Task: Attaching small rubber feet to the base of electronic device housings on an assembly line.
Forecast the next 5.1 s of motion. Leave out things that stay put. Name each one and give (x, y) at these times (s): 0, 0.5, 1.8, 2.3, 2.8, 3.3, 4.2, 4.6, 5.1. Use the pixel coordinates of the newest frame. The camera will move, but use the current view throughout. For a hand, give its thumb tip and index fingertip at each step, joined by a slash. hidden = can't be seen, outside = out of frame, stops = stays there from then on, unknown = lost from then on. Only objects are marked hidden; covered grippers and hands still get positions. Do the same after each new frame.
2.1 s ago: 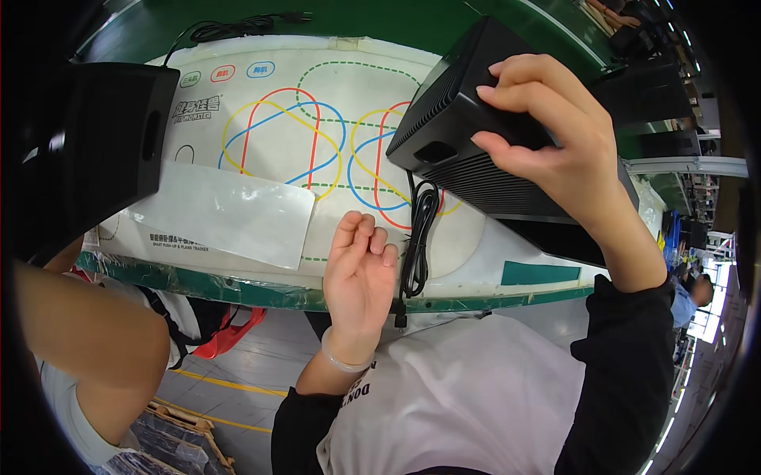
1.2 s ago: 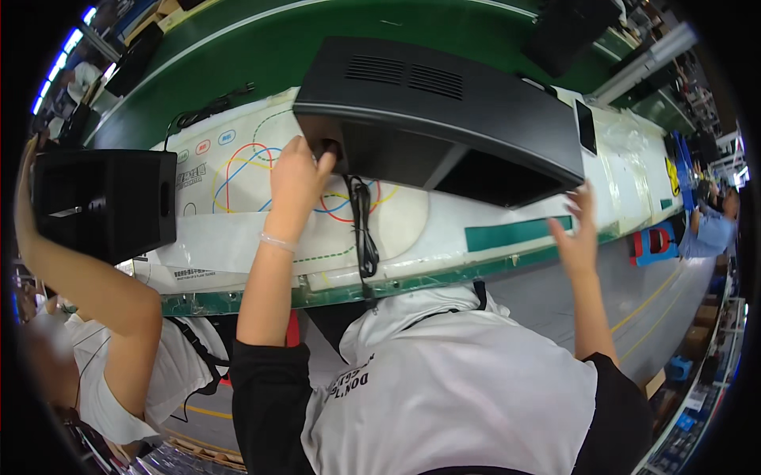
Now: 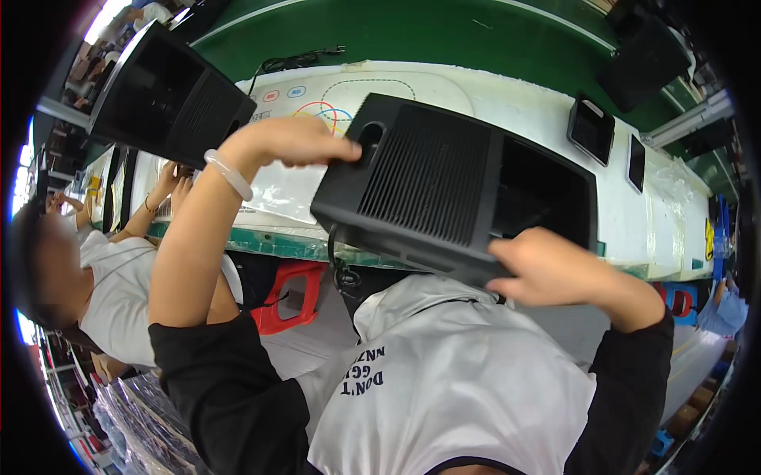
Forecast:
black device housing with power cord: (452, 190) (503, 156) stops
small black rubber foot: hidden (321, 132) (579, 99) (561, 122) hidden hidden hidden hidden hidden
small black rubber foot: hidden (318, 139) (299, 198) (288, 221) (296, 220) (340, 192) (450, 103) (496, 72) hidden
small black rubber foot: hidden (317, 147) (299, 206) (289, 229) (297, 227) (341, 200) (347, 207) (350, 210) (343, 215)
left hand: (353, 153)/(314, 166) (272, 126)/(312, 97) (230, 179)/(305, 132) (233, 201)/(294, 156) (244, 199)/(302, 156) (282, 172)/(336, 129) (357, 92)/(444, 50) (291, 194)/(329, 154) (289, 200)/(322, 163)
right hand: (496, 289)/(511, 269) (564, 147)/(549, 131) (590, 107)/(590, 101) (569, 132)/(569, 119) (582, 134)/(563, 105) (592, 125)/(559, 103) (476, 96)/(460, 79) (507, 70)/(503, 64) (472, 93)/(470, 84)

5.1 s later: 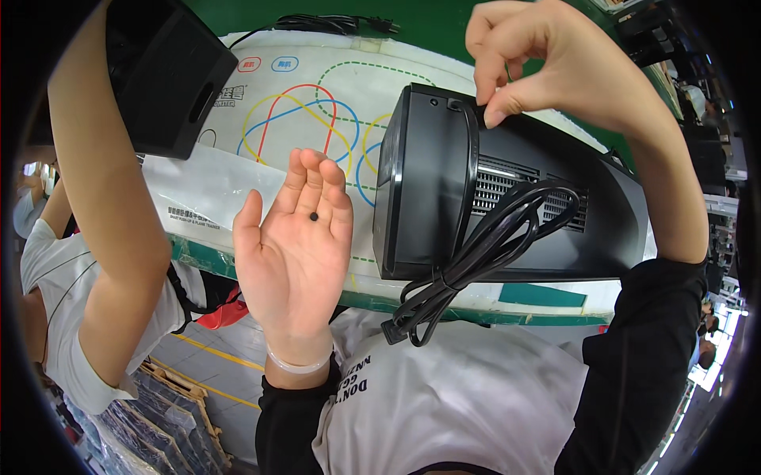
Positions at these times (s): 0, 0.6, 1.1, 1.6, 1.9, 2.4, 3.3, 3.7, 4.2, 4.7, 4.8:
small black rubber foot: (313, 216) (301, 214) (297, 215) (304, 217) (304, 216) (373, 173) (501, 91) hidden hidden hidden hidden
left hand: (253, 192)/(295, 152) (247, 193)/(287, 156) (248, 200)/(278, 165) (257, 204)/(284, 168) (256, 204)/(284, 167) (239, 154)/(369, 66) (219, 200)/(290, 97) (221, 206)/(285, 109) (248, 138)/(315, 56) (231, 192)/(273, 122) (235, 191)/(278, 127)
right hand: (494, 114)/(494, 102) (465, 110)/(457, 94) (487, 114)/(483, 103) (502, 123)/(496, 111) (511, 149)/(499, 121) (456, 88)/(438, 63) (523, 96)/(515, 73) (521, 108)/(515, 87) (558, 44)/(527, 31) (537, 60)/(522, 49) (540, 63)/(532, 50)

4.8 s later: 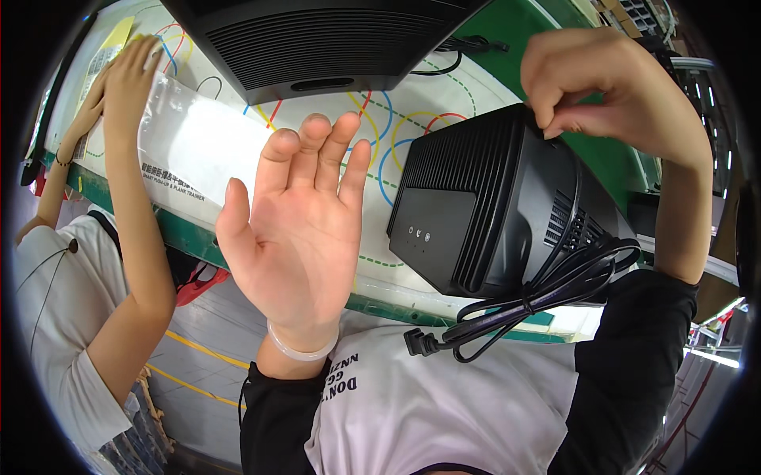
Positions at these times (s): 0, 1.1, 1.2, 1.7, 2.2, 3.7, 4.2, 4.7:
black device housing with power cord: (509, 204) (509, 204) (509, 204) (509, 204) (509, 204) (556, 263) (586, 273) (497, 217)
left hand: (224, 182)/(285, 129) (226, 214)/(263, 178) (227, 218)/(266, 181) (222, 219)/(255, 185) (245, 232)/(258, 202) (389, 119)/(400, 98) (387, 131)/(413, 117) (305, 220)/(307, 190)
right hand: (554, 134)/(552, 122) (558, 160)/(564, 142) (573, 166)/(576, 146) (560, 161)/(532, 139) (504, 154)/(482, 130) (592, 212)/(589, 228) (595, 219)/(589, 230) (549, 156)/(562, 200)

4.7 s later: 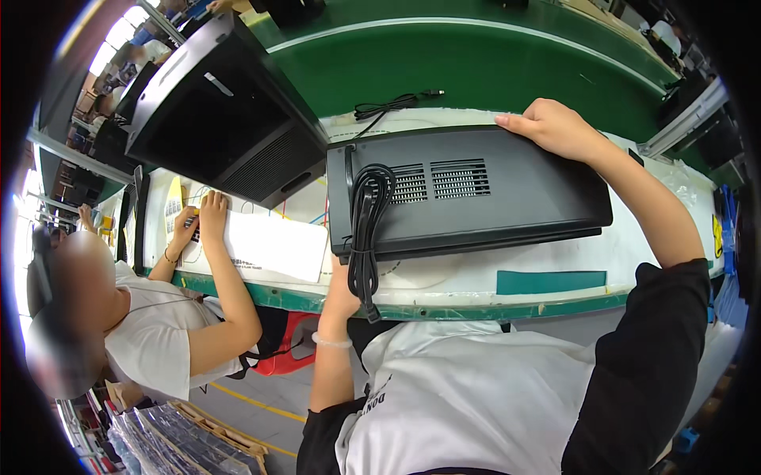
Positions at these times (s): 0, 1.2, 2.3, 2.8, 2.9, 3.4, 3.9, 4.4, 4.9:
black device housing with power cord: (466, 190) (483, 12) outside outside outside outside outside outside hidden
black device housing with power cord: (226, 113) (226, 113) (239, 115) (369, 126) (366, 129) (353, 180) stops
left hand: (366, 281)/(358, 256) (182, 246)/(164, 248) (255, 64)/(213, 72) (320, 113)/(303, 108) (316, 117)/(307, 107) (313, 186)/(313, 173) (367, 215)/(366, 207) (387, 277)/(393, 275) (486, 225)/(524, 221)
right hand: (499, 119)/(543, 145) (536, 51)/(520, 58) (568, 145)/(562, 133) (570, 124)/(569, 122) (572, 123)/(571, 121) (573, 132)/(573, 126) (585, 137)/(585, 137) (570, 153)/(571, 148) (527, 260)/(512, 243)

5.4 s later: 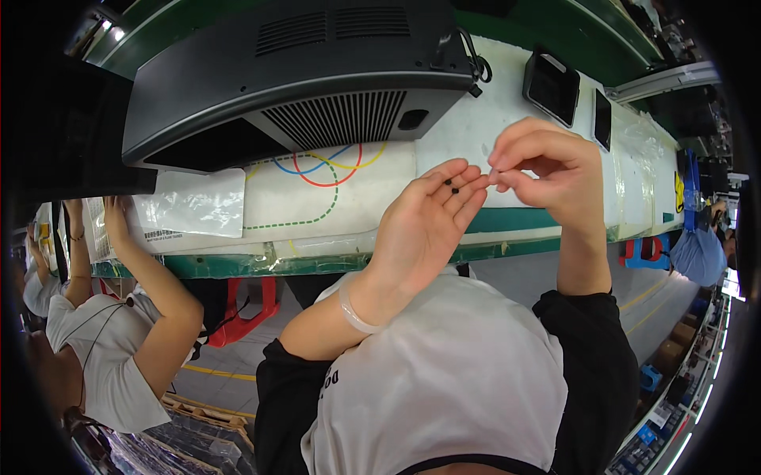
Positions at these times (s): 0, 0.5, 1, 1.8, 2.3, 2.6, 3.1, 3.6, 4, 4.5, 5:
small black rubber foot: (506, 160) (535, 129) (542, 126) (516, 97) hidden hidden hidden hidden hidden hidden hidden
small black rubber foot: (455, 190) (428, 204) (426, 206) (422, 209) (415, 211) (412, 212) (405, 210) (389, 199) (405, 198) hidden hidden
small black rubber foot: (448, 182) (421, 195) (418, 198) (413, 202) (407, 204) (403, 205) (396, 204) (376, 192) (394, 190) (401, 193) (401, 208)
left hand: (436, 172)/(464, 164) (408, 192)/(428, 181) unknown
right hand: (508, 176)/(502, 164) (545, 134)/(525, 104) (558, 132)/(540, 116) (533, 103)/(525, 88) (539, 113)/(540, 99) (530, 108)/(535, 103) (526, 122)/(533, 114) (503, 120)/(507, 96) (431, 201)/(418, 187) (437, 210)/(425, 197) (484, 119)/(490, 102)

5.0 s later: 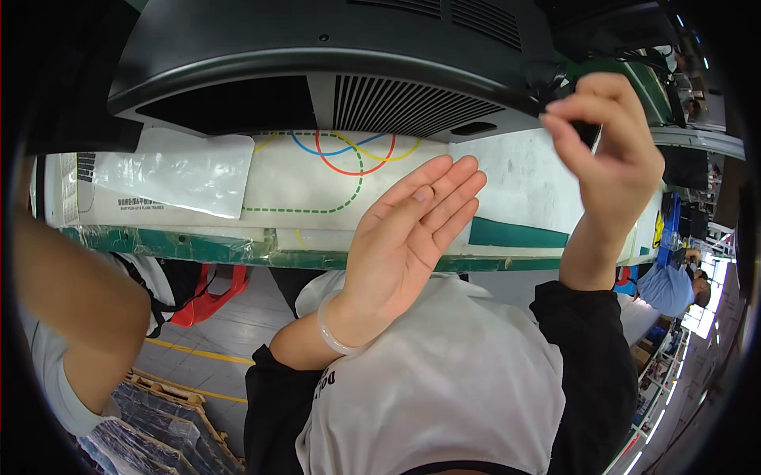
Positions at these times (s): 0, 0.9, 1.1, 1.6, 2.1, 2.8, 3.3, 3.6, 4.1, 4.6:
small black rubber foot: (432, 190) (427, 194) (426, 191) (428, 197) (352, 210) hidden (130, 214) (265, 80) (407, 18) hidden
left hand: (421, 188)/(446, 156) (417, 194)/(440, 160) (418, 193)/(441, 158) (418, 199)/(443, 163) (347, 173)/(358, 136) unknown
right hand: (546, 121)/(562, 108) (572, 116)/(576, 99) (579, 119)/(579, 100) (585, 130)/(585, 115) (547, 136)/(545, 90) (355, 203)/(276, 144) (234, 189)/(126, 233) (234, 200)/(168, 217) (428, 25)/(425, 8) (423, 37)/(410, 18)

